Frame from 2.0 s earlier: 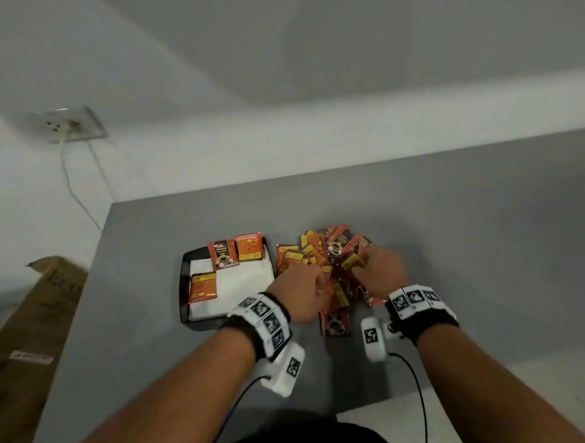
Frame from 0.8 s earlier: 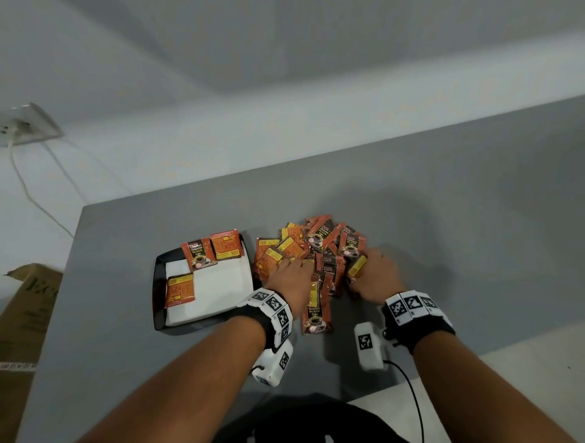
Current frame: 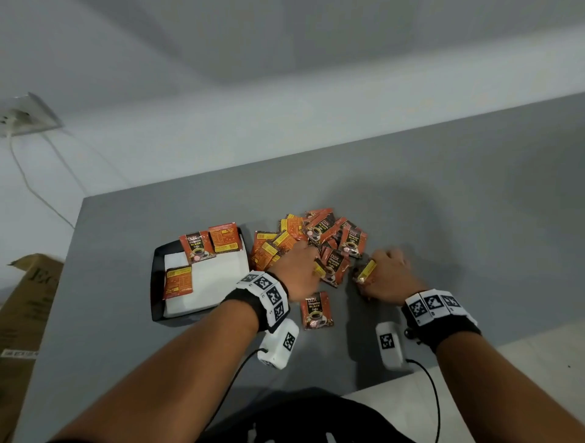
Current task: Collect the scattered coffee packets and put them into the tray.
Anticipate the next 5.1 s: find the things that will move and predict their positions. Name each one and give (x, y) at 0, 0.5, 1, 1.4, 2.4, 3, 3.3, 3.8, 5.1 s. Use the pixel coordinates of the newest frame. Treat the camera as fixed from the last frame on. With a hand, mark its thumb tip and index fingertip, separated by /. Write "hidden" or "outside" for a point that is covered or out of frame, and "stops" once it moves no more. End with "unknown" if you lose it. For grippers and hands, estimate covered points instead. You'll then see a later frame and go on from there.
bunch of red-orange coffee packets: (366, 271) (341, 263) (343, 253) (339, 257) (350, 257) (355, 257) (347, 231) (206, 268) hidden
bunch of orange coffee packets: (319, 269) (323, 311) (317, 290) (310, 279) (309, 274) (314, 263) (291, 222) (185, 277) hidden
left hand: (317, 275)/(319, 258) (317, 318)/(319, 292) (315, 293)/(308, 283) (299, 286)/(308, 262) (303, 274)/(305, 263) (319, 263)/(315, 256) (296, 216)/(291, 215) (188, 282)/(187, 273) (195, 317)/(187, 301)
right hand: (358, 284)/(371, 267) (334, 277)/(339, 257) (335, 268)/(334, 244) (331, 271)/(342, 240) (344, 267)/(344, 249) (348, 261)/(344, 254) (341, 233)/(339, 223) (208, 275)/(204, 265) (208, 313)/(207, 283)

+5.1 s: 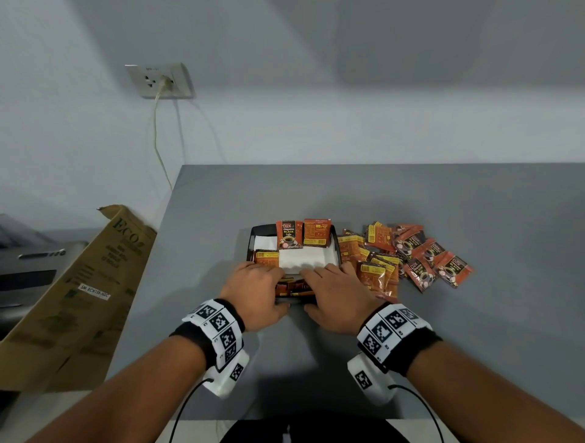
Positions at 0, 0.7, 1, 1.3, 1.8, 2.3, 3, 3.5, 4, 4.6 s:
stack of red-orange coffee packets: (293, 287) (298, 291) (304, 289) (310, 287) stops
bunch of red-orange coffee packets: hidden hidden (369, 276) (376, 272) (435, 260) (424, 268) (411, 241) (428, 235) (417, 239) (413, 240)
bunch of orange coffee packets: hidden hidden hidden (352, 259) (360, 263) (352, 249) (352, 237) (364, 241) hidden hidden
left hand: (290, 302)/(281, 285) (295, 303)/(290, 268) (332, 272)/(333, 260) (372, 323)/(376, 312) (391, 307)/(398, 293) (382, 276)/(392, 250) (366, 266)/(357, 243) (379, 272)/(373, 252) (376, 263)/(375, 246) (382, 276)/(370, 255)
right hand: (303, 301)/(301, 272) (302, 299)/(303, 264) (369, 267)/(372, 248) (382, 280)/(379, 262) (425, 260)/(420, 260) (412, 274)/(427, 262) (402, 253)/(422, 235) (414, 244)/(423, 243) (402, 249)/(422, 236) (407, 249)/(416, 227)

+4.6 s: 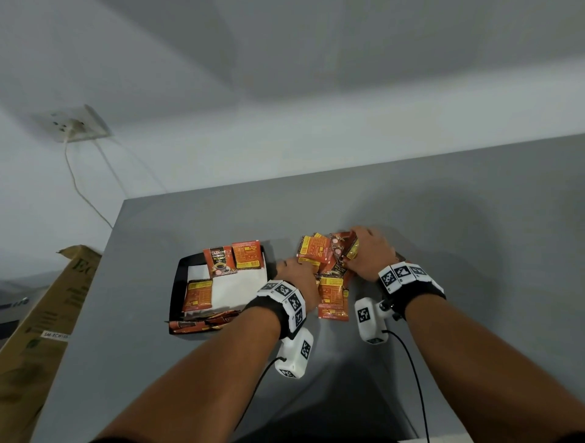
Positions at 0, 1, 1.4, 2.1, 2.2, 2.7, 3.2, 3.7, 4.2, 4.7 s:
orange coffee packet with yellow label: (198, 295) (198, 295) (198, 295) (209, 292) (210, 291) (203, 295) hidden hidden hidden hidden
red coffee packet with cup picture: (219, 261) (219, 261) (219, 261) (219, 261) (219, 261) (205, 267) stops
stack of red-orange coffee packets: (205, 322) (205, 322) (197, 313) (187, 319) (187, 319) (187, 319) (204, 319) (201, 313) stops
bunch of red-orange coffee packets: (350, 248) (235, 266) hidden hidden hidden hidden hidden hidden hidden hidden
bunch of red-orange coffee packets: hidden hidden hidden hidden hidden hidden hidden hidden (337, 287) (365, 276)
bunch of orange coffee packets: hidden (301, 258) (301, 258) (301, 258) (301, 258) (301, 258) (301, 258) (301, 258) (312, 247) (314, 250)
left hand: (317, 292)/(306, 271) (200, 289)/(198, 279) (212, 324)/(213, 295) (198, 287)/(202, 278) (200, 290)/(201, 279) (192, 294)/(201, 291) (210, 340)/(213, 301) (210, 316)/(216, 282) (312, 272)/(312, 271) (313, 281)/(302, 264)
right hand: (343, 259)/(353, 234) (241, 270)/(233, 256) (208, 313)/(223, 302) (206, 328)/(216, 306) (206, 328)/(216, 303) (202, 324)/(215, 300) (219, 332)/(222, 297) (208, 318)/(223, 273) (331, 302)/(348, 276) (358, 286)/(364, 275)

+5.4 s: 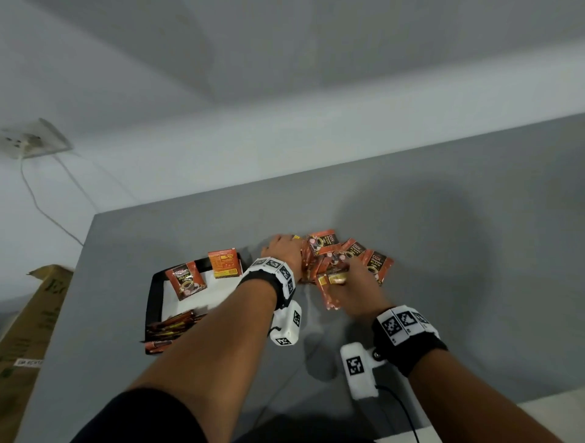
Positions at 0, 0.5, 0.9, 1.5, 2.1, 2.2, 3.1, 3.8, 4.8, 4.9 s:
stack of red-orange coffee packets: (171, 331) (171, 331) (171, 331) (171, 331) (171, 331) (171, 331) (171, 331) (173, 325) (199, 323) (199, 320)
bunch of red-orange coffee packets: (336, 279) (324, 265) (324, 261) (343, 242) (348, 253) (350, 253) (264, 220) hidden hidden hidden
bunch of orange coffee packets: (303, 253) (301, 257) (306, 263) (300, 242) (308, 255) (310, 253) (175, 264) hidden hidden hidden
left hand: (304, 264)/(300, 242) (295, 261)/(291, 265) (298, 258)/(300, 268) (293, 248)/(296, 250) (301, 267)/(299, 241) (297, 272)/(301, 241) (168, 277)/(167, 247) (184, 347)/(179, 315) (189, 354)/(185, 304) (187, 351)/(182, 302)
right hand: (330, 287)/(338, 272) (317, 274)/(328, 259) (323, 267)/(330, 257) (328, 256)/(340, 247) (346, 261)/(349, 240) (347, 263)/(351, 240) (254, 234)/(268, 213) (186, 320)/(178, 280) (185, 353)/(187, 296) (181, 351)/(191, 285)

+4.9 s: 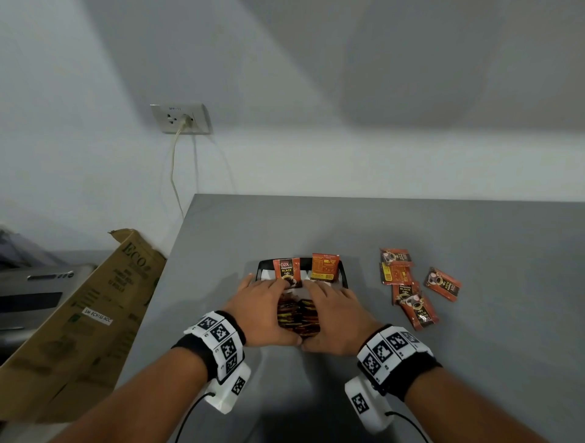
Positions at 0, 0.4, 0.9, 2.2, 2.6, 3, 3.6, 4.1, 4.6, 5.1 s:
stack of red-orange coffee packets: (297, 314) (299, 308) (279, 314) (279, 314) (279, 314) (279, 314) (279, 314) (304, 318) stops
bunch of red coffee packets: (418, 310) (418, 310) (414, 297) (441, 262) (422, 246) (406, 261) (369, 255) hidden hidden hidden
bunch of orange coffee packets: (396, 274) (396, 274) (400, 274) (397, 280) (403, 291) (404, 307) (325, 249) hidden hidden hidden
left hand: (304, 341)/(292, 294) (313, 322)/(298, 287) (392, 266)/(393, 266) (418, 286)/(400, 280) (417, 290)/(404, 272) (420, 311)/(401, 287) (326, 247)/(332, 246) (290, 278)/(293, 265) (282, 276)/(293, 275) (294, 350)/(295, 301)
right hand: (294, 340)/(302, 280) (298, 334)/(308, 276) (408, 307)/(425, 301) (439, 270)/(444, 266) (417, 260)/(420, 255) (409, 273)/(411, 248) (371, 261)/(374, 257) (318, 286)/(314, 276) (321, 287)/(315, 277) (306, 340)/(304, 300)

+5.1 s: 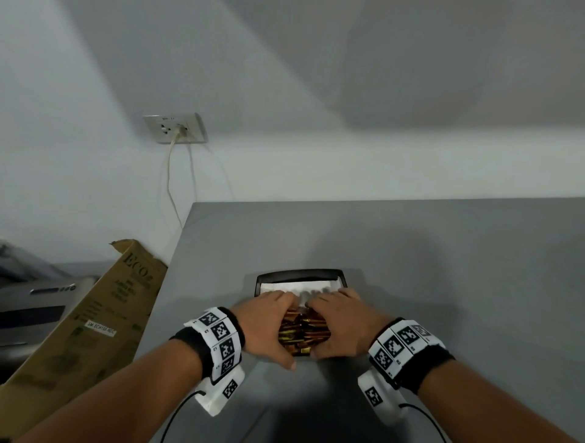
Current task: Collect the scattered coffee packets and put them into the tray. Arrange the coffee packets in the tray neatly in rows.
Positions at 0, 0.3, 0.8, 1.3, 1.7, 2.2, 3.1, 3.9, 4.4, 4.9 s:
stack of red-orange coffee packets: (303, 330) (301, 328) (303, 324) (303, 329) (302, 342) (304, 343) (301, 347) (315, 382) stops
small stack of orange coffee packets: hidden hidden hidden hidden hidden hidden (318, 310) (326, 287) (297, 276) (302, 293)
left hand: (296, 364)/(297, 312) (291, 349)/(302, 296) (295, 336)/(304, 295) (309, 348)/(305, 298) (304, 368)/(304, 300) (306, 367)/(302, 296) (285, 311)/(288, 309) (306, 302)/(298, 283) (311, 270)/(320, 263) (319, 288)/(326, 275)
right hand: (308, 354)/(305, 311) (307, 342)/(305, 294) (311, 333)/(306, 295) (301, 343)/(302, 294) (308, 375)/(303, 304) (302, 347)/(307, 292) (313, 319)/(315, 310) (326, 288)/(324, 281) (304, 278)/(310, 243) (300, 329)/(291, 268)

